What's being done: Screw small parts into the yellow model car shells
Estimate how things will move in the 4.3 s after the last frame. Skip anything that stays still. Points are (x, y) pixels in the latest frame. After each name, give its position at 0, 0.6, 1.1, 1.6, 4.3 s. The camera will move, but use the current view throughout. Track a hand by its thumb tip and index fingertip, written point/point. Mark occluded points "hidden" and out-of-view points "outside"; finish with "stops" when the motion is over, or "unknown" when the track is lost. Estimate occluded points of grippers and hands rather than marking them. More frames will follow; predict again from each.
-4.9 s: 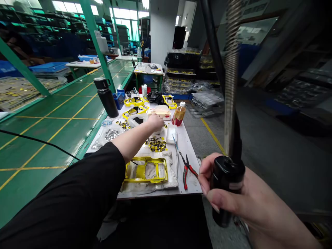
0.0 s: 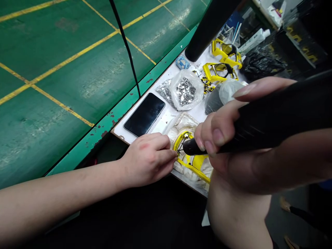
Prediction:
left hand: (175, 159)/(177, 158) (176, 159)/(177, 157) (175, 159)/(177, 157) (175, 159)/(177, 159) (185, 164)/(182, 144)

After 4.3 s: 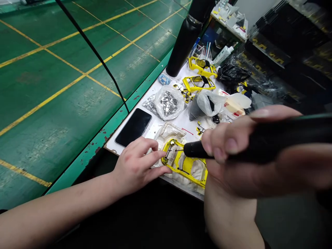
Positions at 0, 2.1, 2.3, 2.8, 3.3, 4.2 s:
left hand: (172, 173)/(167, 154) (167, 166)/(170, 164) stops

